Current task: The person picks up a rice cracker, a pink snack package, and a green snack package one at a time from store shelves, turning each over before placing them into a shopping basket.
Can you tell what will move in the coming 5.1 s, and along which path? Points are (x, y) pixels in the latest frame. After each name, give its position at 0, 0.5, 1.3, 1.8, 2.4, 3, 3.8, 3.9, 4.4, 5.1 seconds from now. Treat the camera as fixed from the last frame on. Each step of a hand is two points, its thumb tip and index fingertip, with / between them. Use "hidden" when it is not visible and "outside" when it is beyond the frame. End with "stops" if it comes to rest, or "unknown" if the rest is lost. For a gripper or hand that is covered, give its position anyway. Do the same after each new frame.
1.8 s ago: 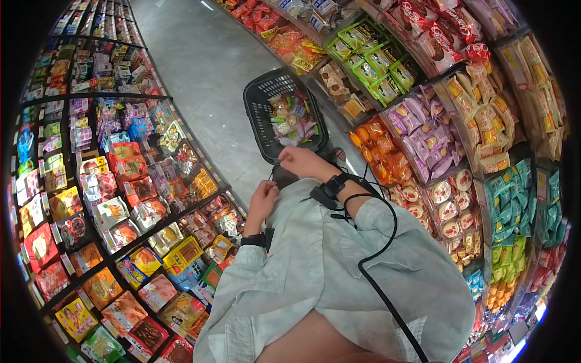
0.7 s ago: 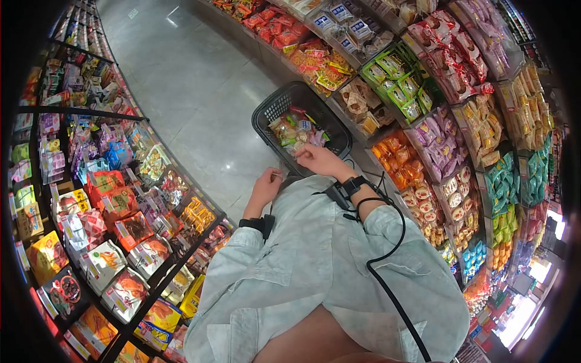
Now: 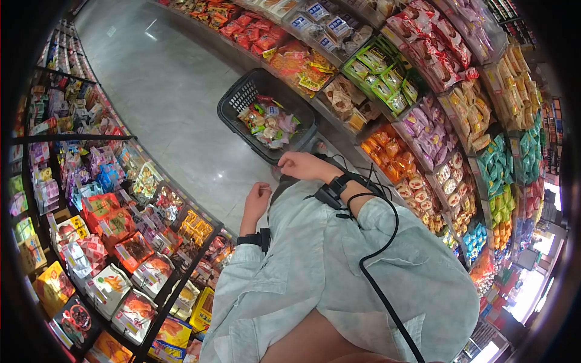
green snack packet: hidden (384, 91) (384, 91) (378, 92) (385, 119) (326, 162) (280, 185) (277, 186) (255, 176) (254, 181)
left hand: (268, 189)/(267, 186) (306, 169)/(305, 165) (391, 119)/(388, 119) (398, 91)/(393, 86) (400, 113)/(397, 110) (367, 177)/(360, 170) (278, 204)/(277, 195) (272, 205)/(272, 198) (258, 196)/(257, 191) (300, 166)/(286, 162)
right hand: (284, 171)/(282, 166) (341, 157)/(337, 152) (408, 136)/(403, 129) (406, 131)/(402, 133) (408, 130)/(400, 131) (370, 176)/(372, 168) (290, 206)/(287, 191) (283, 206)/(281, 191) (267, 193)/(264, 176) (317, 185)/(312, 170)

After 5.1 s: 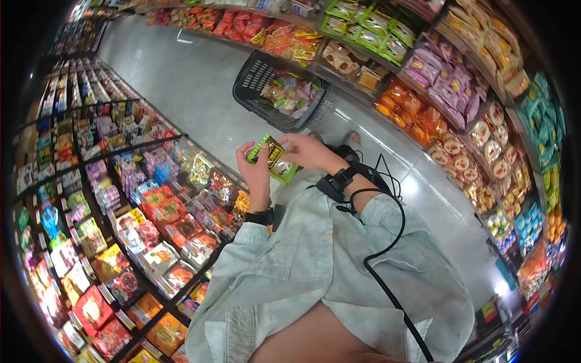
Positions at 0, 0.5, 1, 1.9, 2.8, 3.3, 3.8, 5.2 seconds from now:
green snack packet: (273, 159) (298, 127) (296, 117) (285, 99) stops
green snack packet: hidden hidden hidden (370, 39) (370, 39) (370, 39) (372, 36) (362, 108)
left hand: (264, 145)/(253, 144) (296, 125)/(288, 116) (274, 118)/(267, 116) (242, 100)/(245, 99) (323, 108)/(325, 106) (376, 66)/(376, 65) (394, 32)/(389, 31) (352, 121)/(354, 112)
right hand: (285, 161)/(282, 146) (319, 117)/(328, 106) (290, 99)/(299, 91) (273, 95)/(275, 93) (352, 105)/(354, 102) (403, 98)/(404, 95) (413, 100)/(412, 98) (370, 120)/(373, 112)

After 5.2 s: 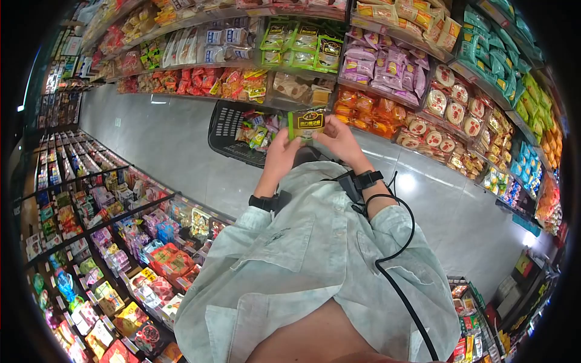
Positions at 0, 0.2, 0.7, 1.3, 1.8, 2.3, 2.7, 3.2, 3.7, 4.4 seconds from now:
green snack packet: (307, 124) (301, 129) (254, 143) (229, 160) (232, 164) (272, 159) (287, 164) (265, 158) (233, 148) (221, 131)
left hand: (300, 139)/(300, 130) (292, 142)/(293, 134) (245, 145)/(246, 139) (215, 156)/(220, 151) (219, 165)/(221, 162) (265, 161)/(261, 158) (284, 167)/(278, 164) (259, 162)/(250, 154) (224, 150)/(219, 140) (222, 141)/(224, 138)
right hand: (314, 132)/(316, 125) (314, 126)/(313, 122) (260, 140)/(260, 137) (235, 157)/(237, 158) (235, 161)/(236, 158) (276, 152)/(275, 150) (289, 159)/(286, 152) (271, 157)/(271, 151) (235, 142)/(239, 140) (259, 142)/(262, 141)

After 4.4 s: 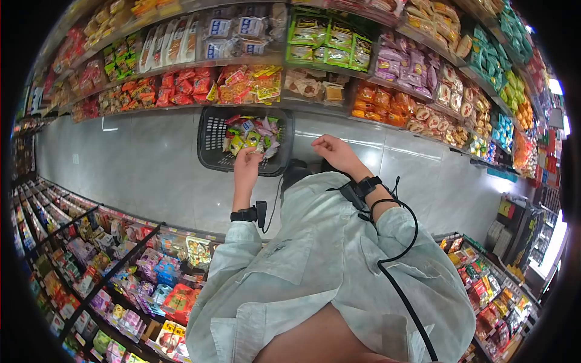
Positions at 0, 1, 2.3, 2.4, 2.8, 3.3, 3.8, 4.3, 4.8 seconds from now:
pink snack packet: hidden (425, 83) (397, 88) (393, 100) (364, 143) (329, 166) (304, 174) (302, 192) (276, 196)
left hand: (257, 154)/(256, 149) (395, 128)/(391, 122) (419, 96)/(411, 88) (418, 108)/(409, 99) (403, 159)/(391, 152) (365, 198)/(357, 185) (317, 211)/(312, 202) (296, 221)/(293, 224) (296, 217)/(294, 227)
right hand: (316, 149)/(315, 146) (420, 137)/(415, 141) (426, 126)/(422, 129) (424, 126)/(419, 128) (404, 166)/(400, 157) (370, 195)/(364, 186) (330, 208)/(328, 195) (308, 217)/(311, 213) (301, 216)/(301, 204)

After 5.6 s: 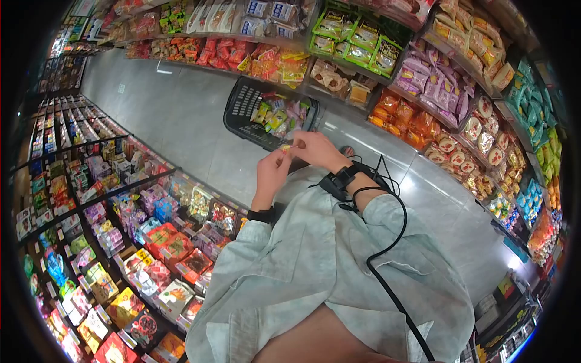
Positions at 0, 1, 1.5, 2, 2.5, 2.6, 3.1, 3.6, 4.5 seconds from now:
pink snack packet: (287, 149) (292, 107) (292, 107) hidden hidden hidden hidden hidden hidden
green snack packet: hidden (365, 37) (365, 37) (365, 37) (365, 37) (366, 37) (368, 49) (348, 119) (285, 152)
left hand: (289, 153)/(283, 163) (274, 111)/(265, 117) (318, 123)/(304, 127) (344, 118)/(334, 117) (353, 44)/(343, 29) (359, 41)/(347, 30) (359, 55)/(358, 54) (348, 123)/(347, 115) (266, 160)/(267, 156)
right hand: (293, 150)/(298, 146) (300, 128)/(303, 127) (335, 143)/(336, 142) (359, 135)/(359, 134) (384, 116)/(384, 116) (384, 116)/(384, 116) (382, 96)/(384, 94) (360, 128)/(362, 123) (279, 150)/(277, 146)

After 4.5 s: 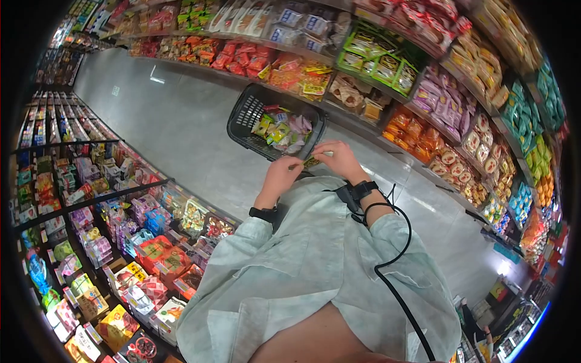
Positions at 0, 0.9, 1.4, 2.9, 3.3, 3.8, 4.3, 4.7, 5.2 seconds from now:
green snack packet: (310, 161) (253, 145) (245, 137) (296, 134) (296, 134) hidden hidden hidden hidden
green snack packet: (407, 78) (407, 78) (407, 78) (407, 78) (407, 78) (407, 78) (409, 74) (420, 97) (405, 145)
left hand: (300, 166)/(300, 162) (237, 146)/(234, 141) (234, 136)/(231, 131) (339, 174)/(338, 168) (380, 161)/(378, 156) (402, 85)/(398, 72) (404, 78)/(399, 78) (411, 91)/(410, 88) (396, 143)/(392, 137)
right hand: (317, 156)/(314, 151) (247, 137)/(246, 135) (235, 120)/(233, 118) (355, 175)/(353, 174) (390, 166)/(388, 164) (417, 138)/(417, 137) (413, 140)/(414, 140) (428, 109)/(428, 106) (409, 145)/(407, 139)

